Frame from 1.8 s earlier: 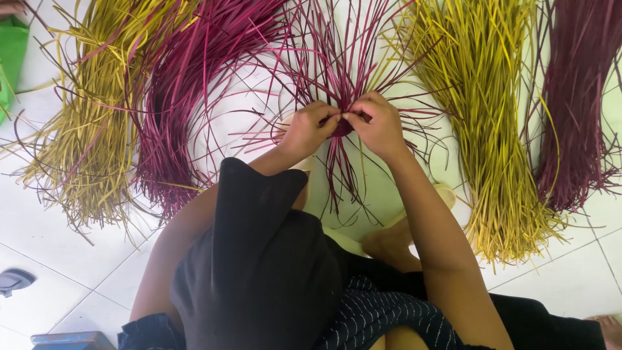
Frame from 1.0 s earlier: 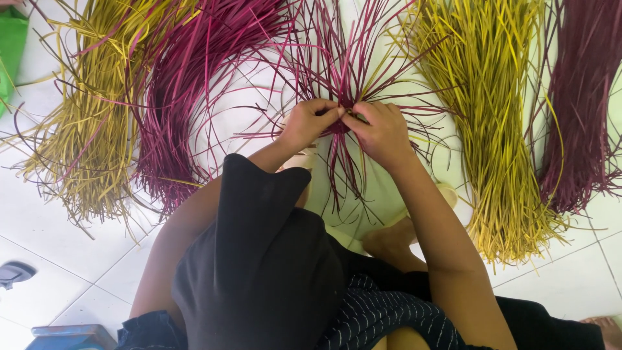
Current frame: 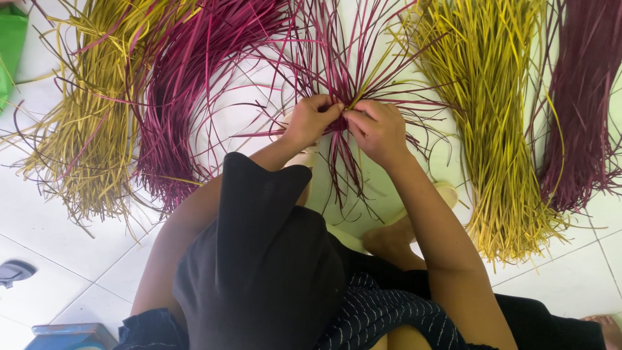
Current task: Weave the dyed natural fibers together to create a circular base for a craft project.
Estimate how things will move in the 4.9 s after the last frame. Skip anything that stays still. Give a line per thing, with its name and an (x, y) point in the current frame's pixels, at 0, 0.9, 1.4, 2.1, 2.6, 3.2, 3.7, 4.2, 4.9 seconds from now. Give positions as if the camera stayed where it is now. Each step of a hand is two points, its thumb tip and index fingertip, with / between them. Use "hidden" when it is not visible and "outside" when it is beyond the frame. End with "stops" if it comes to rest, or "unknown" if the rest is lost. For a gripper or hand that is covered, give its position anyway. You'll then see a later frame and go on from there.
left hand: (341, 108)/(339, 108) (343, 109)/(339, 109) (342, 110)/(338, 109) (347, 114)/(344, 110) (348, 110)/(341, 110) (347, 109)/(338, 111) (335, 108)/(330, 107) (340, 111)/(332, 110) (349, 104)/(327, 118)
right hand: (352, 114)/(345, 115) (351, 118)/(345, 119) (359, 101)/(360, 100) (357, 103)/(369, 104) (348, 121)/(349, 123) (337, 128)/(346, 143) (336, 132)/(346, 144) (333, 131)/(345, 143) (539, 88)/(540, 86)

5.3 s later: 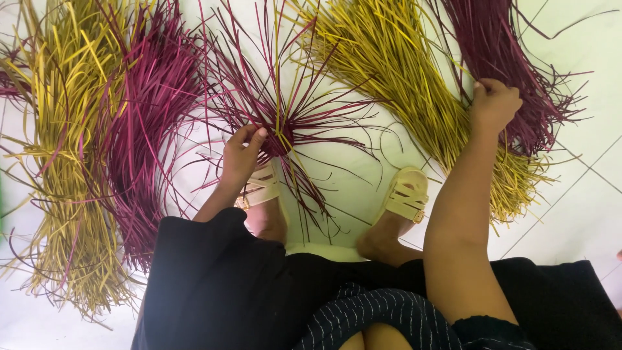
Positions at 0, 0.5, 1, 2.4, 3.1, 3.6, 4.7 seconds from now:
single yellow fiber strand: (472, 80) (549, 74) (286, 150) (201, 116) (276, 130) (277, 131) (271, 158)
left hand: (264, 130)/(260, 129) (252, 135)/(247, 131) (282, 175)/(284, 152) (67, 132)/(78, 122) (275, 136)/(273, 130) (276, 137)/(275, 131) (281, 135)/(275, 125)
right hand: (479, 84)/(482, 79) (562, 62)/(553, 65) (296, 144)/(296, 149) (313, 117)/(317, 121) (284, 130)/(279, 126) (280, 130)/(276, 124) (295, 136)/(292, 134)

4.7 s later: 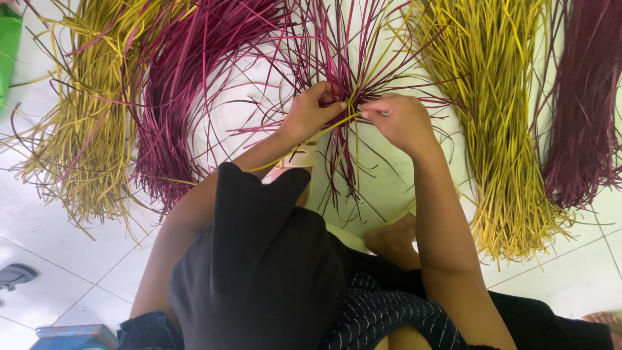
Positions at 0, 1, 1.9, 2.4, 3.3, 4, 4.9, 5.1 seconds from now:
single yellow fiber strand: (328, 127) (348, 101) (346, 101) (350, 102) (350, 106) (346, 112) (346, 107) (350, 122)
left hand: (343, 107)/(339, 94) (345, 99)/(328, 97) (333, 100)/(332, 97) (342, 106)/(340, 104) (343, 108)/(339, 105) (347, 104)/(339, 106) (336, 108)/(326, 108) (340, 105)/(330, 108)
right hand: (363, 114)/(359, 111) (359, 103)/(357, 102) (360, 104)/(363, 100) (358, 103)/(360, 101) (354, 112)/(347, 107) (340, 130)/(346, 136) (334, 118)/(324, 113) (342, 113)/(344, 111)

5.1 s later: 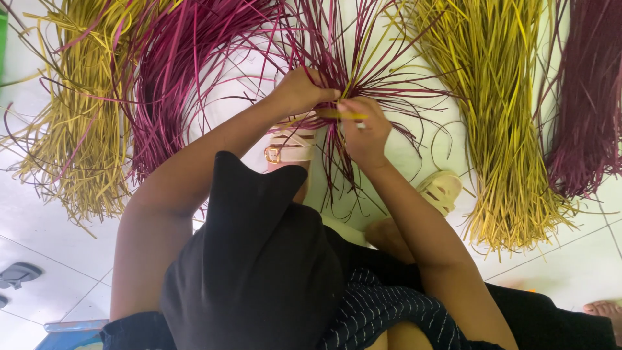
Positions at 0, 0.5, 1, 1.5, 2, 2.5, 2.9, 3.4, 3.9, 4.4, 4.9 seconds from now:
single yellow fiber strand: (348, 114) (365, 95) (362, 104) (345, 96) (343, 94) hidden hidden hidden hidden hidden hidden
left hand: (337, 96)/(327, 100) (337, 98)/(326, 98) (338, 96)/(327, 98) (341, 91)/(331, 90) (341, 94)/(337, 94) (339, 101)/(334, 100) (338, 102)/(333, 102) (343, 105)/(333, 104) (345, 103)/(335, 98) (346, 100)/(345, 94) (337, 107)/(334, 106)
right hand: (340, 105)/(341, 103) (356, 96)/(355, 101) (333, 115)/(334, 115) (346, 97)/(346, 99) (348, 97)/(347, 99) (349, 97)/(354, 97) (348, 102)/(351, 99) (350, 98)/(352, 98) (344, 105)/(349, 100) (346, 103)/(352, 101) (349, 105)/(351, 104)

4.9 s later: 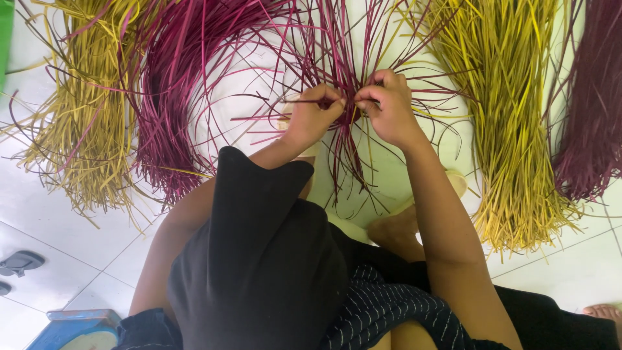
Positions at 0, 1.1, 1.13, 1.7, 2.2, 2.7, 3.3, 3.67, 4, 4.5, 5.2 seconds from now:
right hand: (357, 102)/(359, 101) (361, 97)/(360, 96) (360, 98)/(361, 97) (360, 98)/(361, 96) (357, 104)/(359, 100) (357, 110)/(359, 99) (362, 103)/(367, 97) (353, 123)/(356, 126) (351, 129)/(356, 134) (361, 107)/(366, 106) (351, 110)/(362, 92)

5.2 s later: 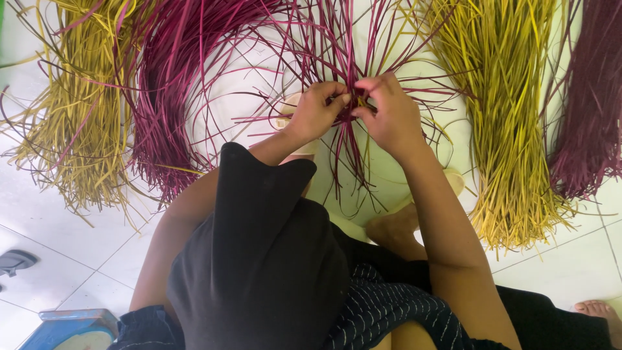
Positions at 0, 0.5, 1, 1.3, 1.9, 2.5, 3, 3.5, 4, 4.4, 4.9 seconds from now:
right hand: (351, 108)/(362, 89) (355, 92)/(360, 90) (360, 92)/(360, 96) (356, 87)/(361, 88) (358, 97)/(356, 103) (353, 88)/(356, 86) (352, 107)/(356, 101) (362, 103)/(362, 99) (357, 112)/(356, 105) (356, 112)/(355, 111) (353, 107)/(358, 106)

